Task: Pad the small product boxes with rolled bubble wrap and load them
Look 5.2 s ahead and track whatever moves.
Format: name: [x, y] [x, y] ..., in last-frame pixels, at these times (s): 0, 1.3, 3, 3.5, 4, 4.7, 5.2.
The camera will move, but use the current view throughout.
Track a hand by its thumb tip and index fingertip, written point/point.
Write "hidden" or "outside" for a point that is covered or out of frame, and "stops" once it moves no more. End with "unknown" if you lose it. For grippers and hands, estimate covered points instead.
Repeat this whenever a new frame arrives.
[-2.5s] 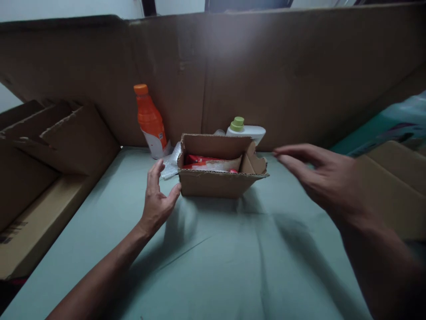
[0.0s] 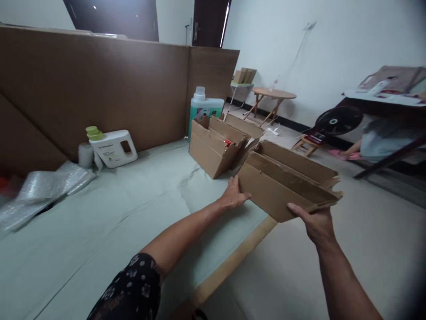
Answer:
cardboard box with red packets and bubble wrap roll: [285, 184] hidden hidden hidden hidden hidden [192, 199]
cardboard box with red snack packets: outside outside [64, 249] [65, 248] [66, 246] [48, 202] [45, 202]
long bubble wrap strip: [26, 182] [26, 182] [26, 182] [38, 177] [129, 182] [134, 196] [142, 212]
left hand: [253, 198]/[240, 175] [142, 302]/[151, 271] outside/[2, 300] unknown

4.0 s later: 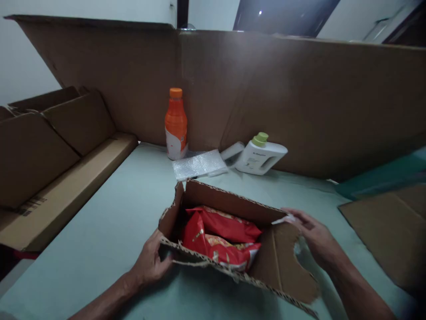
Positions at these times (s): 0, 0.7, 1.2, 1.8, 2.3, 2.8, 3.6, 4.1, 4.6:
cardboard box with red snack packets: [223, 242] [229, 196] [231, 197] [231, 197] [231, 197] [231, 197] [231, 197] [231, 197] [230, 193]
long bubble wrap strip: [290, 220] [294, 242] [279, 257] [221, 293] [209, 275] [171, 247] [186, 274] [194, 317] outside
left hand: [173, 250]/[173, 244] [193, 214]/[190, 199] [187, 243]/[178, 214] [197, 292]/[187, 243] [194, 298]/[200, 261] [126, 270]/[125, 239] [121, 301]/[124, 268] outside [195, 207]/[194, 188]
right hand: [283, 213]/[278, 208] [248, 227]/[248, 211] [286, 246]/[287, 233] outside/[238, 292] [219, 285]/[202, 279] [210, 268]/[204, 255] [258, 261]/[254, 254] [225, 229]/[223, 222] [240, 220]/[247, 206]

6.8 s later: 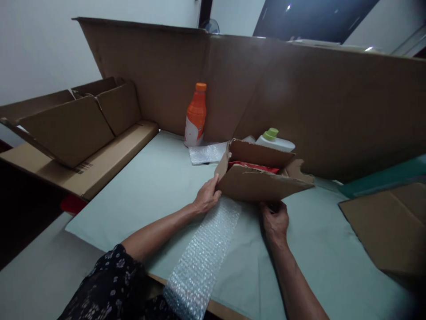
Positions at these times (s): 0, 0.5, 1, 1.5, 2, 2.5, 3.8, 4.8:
cardboard box with red snack packets: [258, 175] [240, 168] stops
long bubble wrap strip: [203, 256] [203, 256] [203, 256] [211, 247] [214, 248] [213, 248] [217, 243] [215, 231]
left hand: [219, 192]/[218, 173] [203, 181]/[205, 163] [199, 192]/[201, 175] [200, 275]/[207, 257] [209, 279]/[217, 261] [166, 301]/[170, 304] [199, 249]/[205, 226] [201, 252]/[207, 234]
right hand: [260, 200]/[267, 198] [243, 194]/[251, 193] [246, 205]/[250, 198] [214, 214]/[210, 205] [227, 195]/[225, 185] outside [229, 299]/[226, 281] [219, 271]/[214, 259]

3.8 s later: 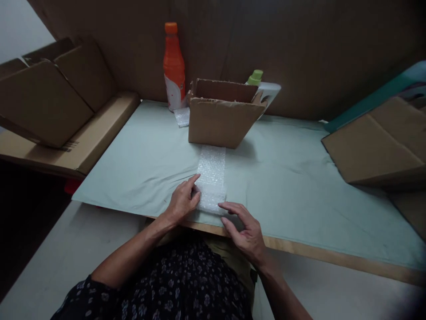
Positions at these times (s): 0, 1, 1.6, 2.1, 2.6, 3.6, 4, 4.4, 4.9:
cardboard box with red snack packets: [223, 116] [223, 116] [223, 116] [223, 116] [223, 116] [225, 139] [220, 148] [222, 146] [224, 144]
long bubble wrap strip: [211, 185] [209, 177] [207, 181] [210, 192] [207, 197] [311, 167] [230, 131] [210, 138] [191, 144]
left hand: [197, 193]/[200, 175] [199, 194]/[202, 180] [199, 190]/[202, 178] [200, 193]/[203, 178] [205, 193]/[197, 180] [199, 147]/[208, 148] [190, 162]/[202, 158] [190, 159]/[202, 154] [192, 157]/[204, 152]
right hand: [223, 217]/[219, 205] [215, 204]/[209, 196] [213, 201]/[210, 192] [215, 206]/[214, 193] [214, 199]/[213, 190] [309, 173]/[308, 163] [236, 124]/[231, 124] [191, 140]/[192, 141] [189, 143]/[191, 145]

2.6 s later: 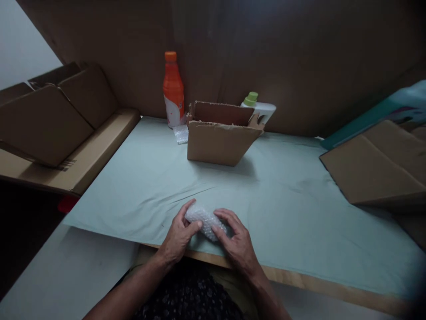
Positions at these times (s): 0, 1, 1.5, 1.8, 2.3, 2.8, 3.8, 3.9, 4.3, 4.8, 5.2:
cardboard box with red snack packets: [220, 135] [222, 165] [218, 173] [221, 170] [222, 168] [209, 169] [220, 179] [215, 181] [244, 190] outside outside
long bubble wrap strip: [206, 221] [312, 196] [228, 158] [208, 161] [188, 165] [188, 165] [190, 177] [185, 181] [213, 185] hidden hidden
left hand: [204, 219]/[195, 201] [196, 172]/[206, 174] [187, 189]/[199, 185] [188, 184]/[200, 181] [189, 183]/[202, 179] [179, 182]/[169, 162] [186, 191]/[187, 181] [181, 196]/[180, 190] [212, 201]/[206, 192] [388, 244]/[400, 228] [410, 288]/[399, 245]
right hand: [213, 225]/[212, 214] [311, 204]/[309, 192] [234, 153]/[229, 150] [189, 162]/[190, 162] [187, 166]/[188, 166] [276, 199]/[282, 183] [240, 207]/[244, 199] [232, 208]/[239, 197] [269, 221]/[276, 207] outside outside

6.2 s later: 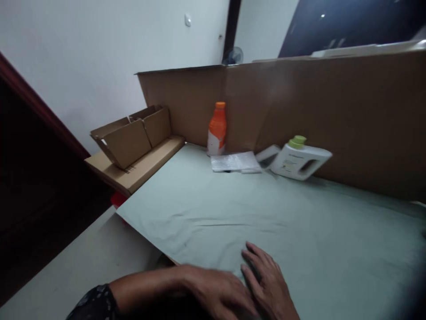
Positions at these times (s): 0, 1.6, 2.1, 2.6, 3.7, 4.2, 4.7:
cardboard box with white product carton: [124, 144] [256, 223] [262, 214] hidden [282, 218] [278, 217] [274, 216]
flat bubble wrap strip: [235, 163] [235, 163] [235, 163] [238, 162] [188, 204] stops
translucent bubble wrap sheet: hidden hidden hidden hidden [235, 158] [237, 158] [214, 149]
left hand: [231, 301]/[246, 292] [211, 206]/[212, 209] [210, 175]/[211, 168] [217, 167]/[220, 168] [221, 236]/[228, 207] [220, 158]/[217, 161] [192, 155]/[189, 157]
right hand: [245, 264]/[241, 252] [269, 262]/[273, 254] [272, 256]/[275, 250] unknown

